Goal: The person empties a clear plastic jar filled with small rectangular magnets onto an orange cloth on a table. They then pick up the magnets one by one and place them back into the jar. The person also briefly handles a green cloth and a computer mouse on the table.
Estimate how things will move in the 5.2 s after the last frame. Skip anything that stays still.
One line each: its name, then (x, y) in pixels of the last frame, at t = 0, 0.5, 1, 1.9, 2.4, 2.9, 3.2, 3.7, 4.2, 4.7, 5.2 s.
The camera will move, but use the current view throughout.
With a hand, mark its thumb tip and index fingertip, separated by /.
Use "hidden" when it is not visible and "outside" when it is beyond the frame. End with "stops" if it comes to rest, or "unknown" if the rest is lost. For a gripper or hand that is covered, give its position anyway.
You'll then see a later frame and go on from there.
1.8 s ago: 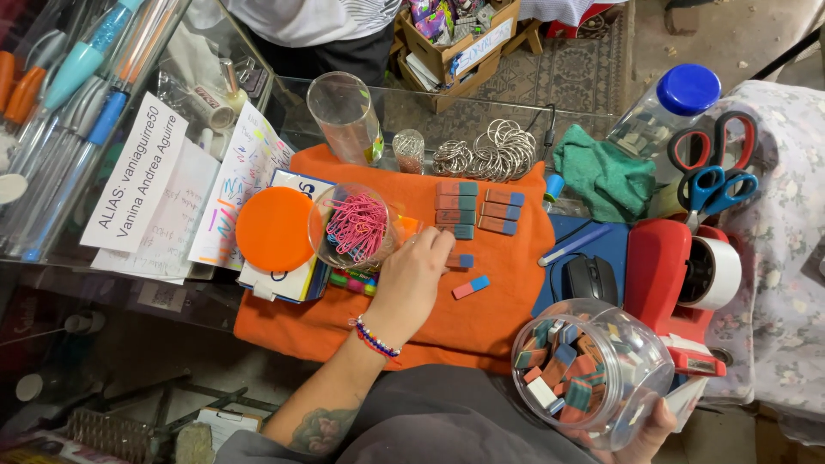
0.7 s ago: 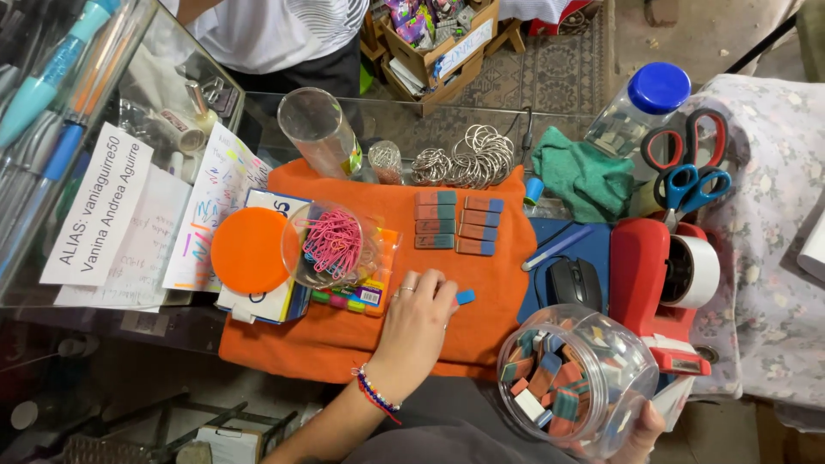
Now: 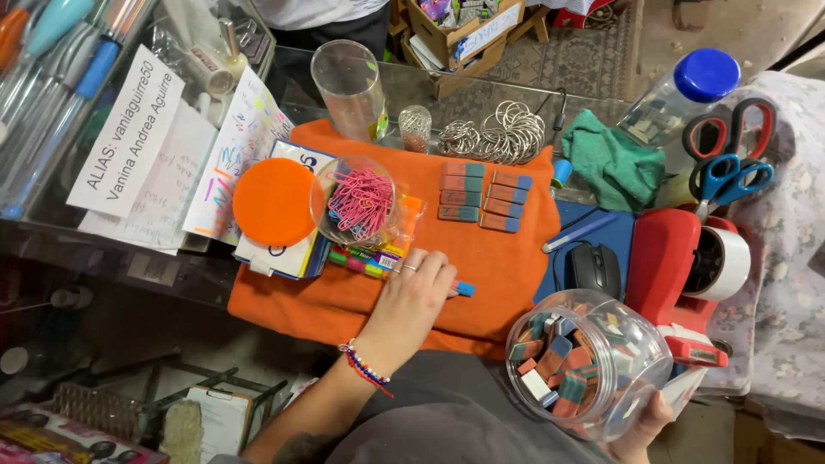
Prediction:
clear round plastic jar: (589, 363) (589, 365) (598, 361) (549, 317) (561, 297) (621, 290) (627, 291) (581, 273) (597, 270) (635, 262) (637, 245)
pink and bright blue block: (459, 289) (451, 290) (438, 291) stops
left hand: (456, 293)/(448, 283) (434, 301)/(445, 280) (484, 316)/(513, 304) (469, 267)/(496, 262) (460, 251)/(480, 242) (470, 270)/(475, 235) (489, 292)/(486, 245) (529, 315)/(487, 234) (530, 305)/(491, 235) (533, 318)/(538, 253) (534, 317)/(545, 259)
right hand: (658, 395)/(589, 343) (657, 393)/(608, 336) (671, 417)/(615, 367) (553, 368)/(635, 268) (568, 351)/(655, 256) (647, 326)/(670, 259) (656, 331)/(715, 250) (577, 319)/(675, 222) (589, 309)/(680, 212) (633, 293)/(720, 211) (627, 275)/(726, 187)

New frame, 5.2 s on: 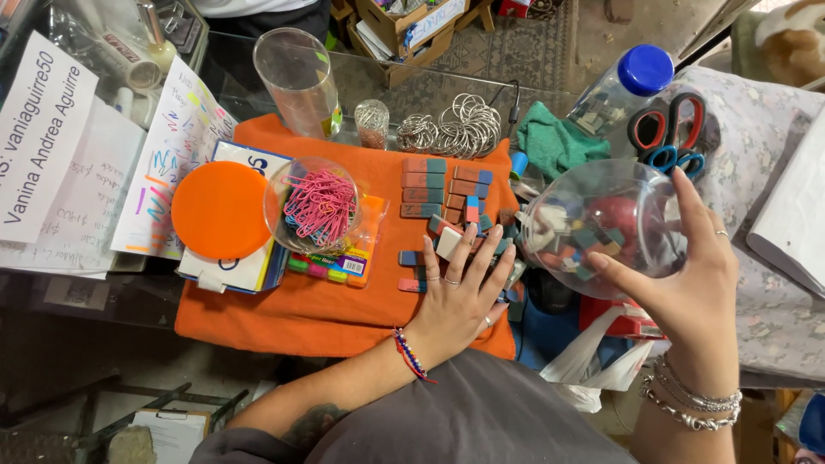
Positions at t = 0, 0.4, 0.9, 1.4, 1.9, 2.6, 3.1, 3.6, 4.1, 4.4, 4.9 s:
clear round plastic jar: (603, 229) (632, 229) (744, 292) (693, 418) outside outside outside outside outside (604, 424) (437, 393)
small cream block: hidden hidden (551, 246) (551, 246) (550, 246) (550, 246) (621, 292) hidden hidden hidden hidden
left hand: (506, 303)/(516, 247) (504, 307)/(521, 259) (511, 309)/(509, 271) (560, 348)/(584, 323) (551, 269)/(551, 258) (535, 246)/(544, 254) (624, 285)/(611, 291) (574, 400)/(575, 385) (616, 458)/(667, 460) outside/(614, 373) outside/(390, 374)
right hand: (595, 259)/(679, 172) (613, 269)/(702, 165) (760, 363)/outside (761, 453)/(674, 312) outside outside outside outside outside outside/(605, 364) (506, 362)/(426, 352)

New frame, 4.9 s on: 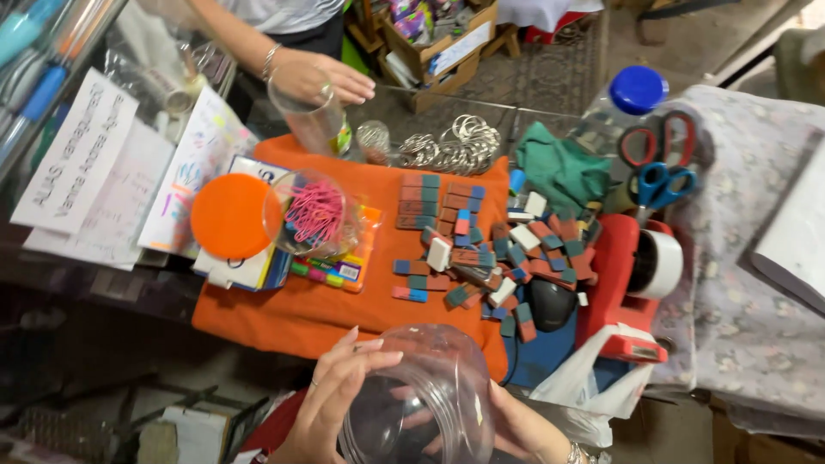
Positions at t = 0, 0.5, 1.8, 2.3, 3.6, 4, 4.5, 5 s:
clear round plastic jar: (415, 397) (298, 390) (385, 355) (385, 352) (395, 338) (394, 331) stops
brown and blue block: (465, 189) (465, 189) (465, 189) (465, 189) (472, 186) (472, 226) hidden hidden
brown and blue block: (462, 202) (462, 202) (462, 202) (462, 202) (462, 202) (462, 202) (462, 202) (460, 223)
left hand: (376, 463)/(362, 370) outside/(243, 361) (420, 434)/(386, 327) (430, 419)/(390, 317) (441, 402)/(389, 312) (439, 394)/(378, 303) (441, 396)/(382, 300) (437, 400)/(373, 299)
right hand: (488, 374)/(417, 361) (487, 298)/(489, 276) (478, 235)/(473, 232) (494, 293)/(482, 277) (479, 195)/(482, 190) (484, 230)/(490, 220) (482, 206)/(483, 203) (470, 231)/(476, 225)

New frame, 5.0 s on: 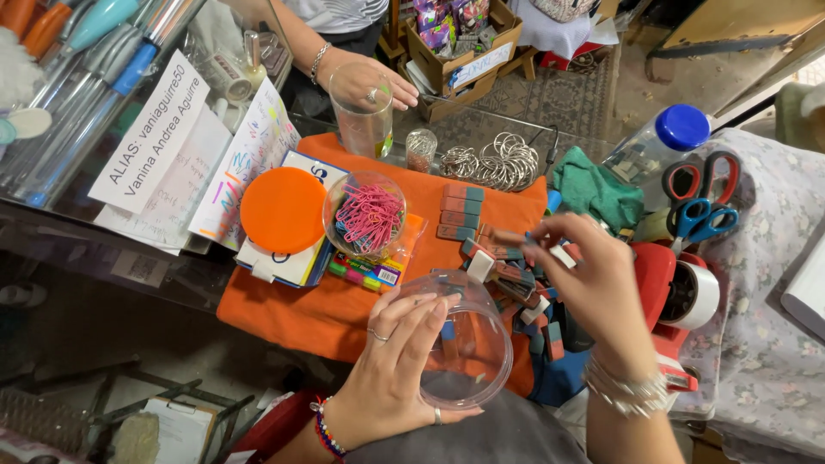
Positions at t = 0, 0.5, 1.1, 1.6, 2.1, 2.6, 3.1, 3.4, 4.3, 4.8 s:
clear round plastic jar: (451, 340) (452, 341) (450, 342) (448, 353) (442, 344) (438, 344) (401, 346) (406, 359) (446, 348) (461, 344)
brown and blue block: (502, 249) (502, 249) (502, 249) (502, 249) (504, 245) (512, 235) hidden hidden hidden hidden
left hand: (490, 411)/(443, 305) (492, 411)/(446, 306) (486, 412)/(441, 305) (481, 425)/(429, 333) (475, 417)/(424, 314) (473, 415)/(419, 310) (446, 407)/(358, 316) (453, 420)/(377, 317) unknown
right hand: (525, 247)/(533, 241) (521, 243)/(518, 234) (529, 241)/(533, 239) (521, 233)/(519, 229) (492, 240)/(496, 243) (518, 235)/(518, 238) (453, 279)/(456, 269) (454, 285)/(462, 274) (653, 387)/(630, 369) (585, 409)/(577, 392)

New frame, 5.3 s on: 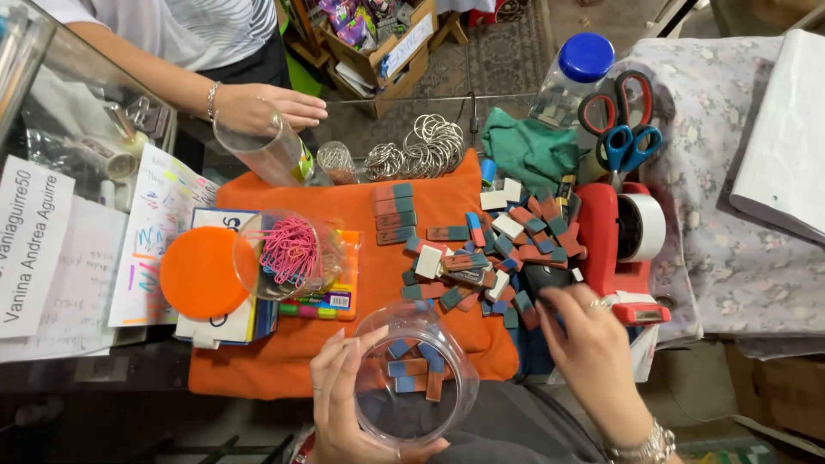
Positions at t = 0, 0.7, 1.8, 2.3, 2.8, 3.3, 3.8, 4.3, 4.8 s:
clear round plastic jar: (410, 374) (412, 372) (411, 384) (412, 378) (386, 405) (398, 389) (424, 370) stops
brown and blue block: hidden hidden hidden hidden (496, 314) (495, 316) (525, 361) (442, 382) (446, 381)
left hand: (449, 438)/(353, 344) (457, 443)/(367, 343) (461, 455)/(388, 349) (464, 445)/(380, 350) outside/(344, 386) outside/(363, 374) (469, 443)/(410, 338) stops
right hand: (536, 312)/(538, 297) (550, 260)/(561, 244) (487, 389)/(489, 372) (567, 242)/(566, 237) (509, 316)/(514, 306) (497, 322)/(505, 310) (536, 368)/(538, 360) (526, 308)/(532, 296) (497, 324)/(489, 322)

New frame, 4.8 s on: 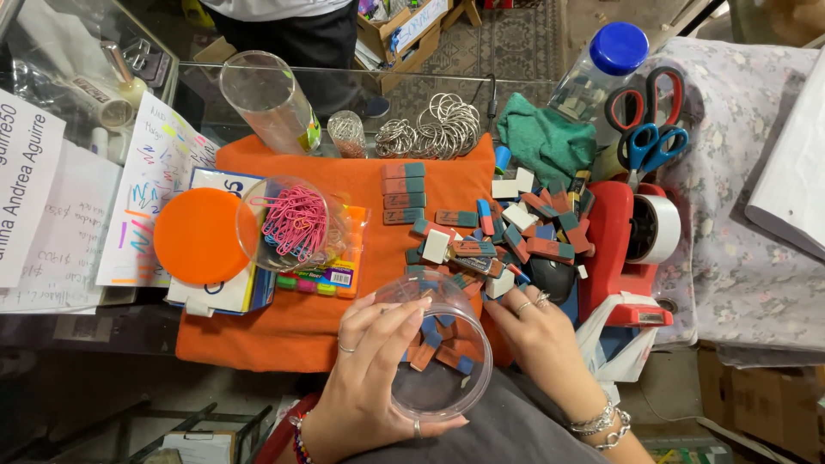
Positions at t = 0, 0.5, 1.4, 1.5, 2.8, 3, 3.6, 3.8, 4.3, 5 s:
clear round plastic jar: (431, 345) (428, 349) (457, 330) (458, 330) (550, 365) (556, 363) (554, 373) (555, 378) stops
brown and blue block: hidden hidden (539, 367) (488, 373) hidden hidden hidden hidden hidden hidden
white block: (436, 246) (436, 246) (436, 246) (436, 246) (436, 246) (438, 243) hidden hidden hidden (406, 258)
left hand: (470, 426)/(417, 316) (470, 426)/(417, 318) (460, 342)/(461, 296) (458, 328)/(465, 297) (465, 317)/(466, 265) (430, 265)/(438, 235) (403, 260)/(422, 225) (411, 239)/(436, 215) (442, 249)/(447, 231) (498, 341)/(518, 327)
right hand: (500, 309)/(492, 306) (493, 300)/(502, 325) (577, 362)/(578, 360) (528, 376)/(534, 373) (588, 338)/(552, 324) (608, 359)/(599, 327) (579, 393)/(604, 332) (528, 428)/(605, 342) (526, 427)/(604, 339) (514, 428)/(597, 349)

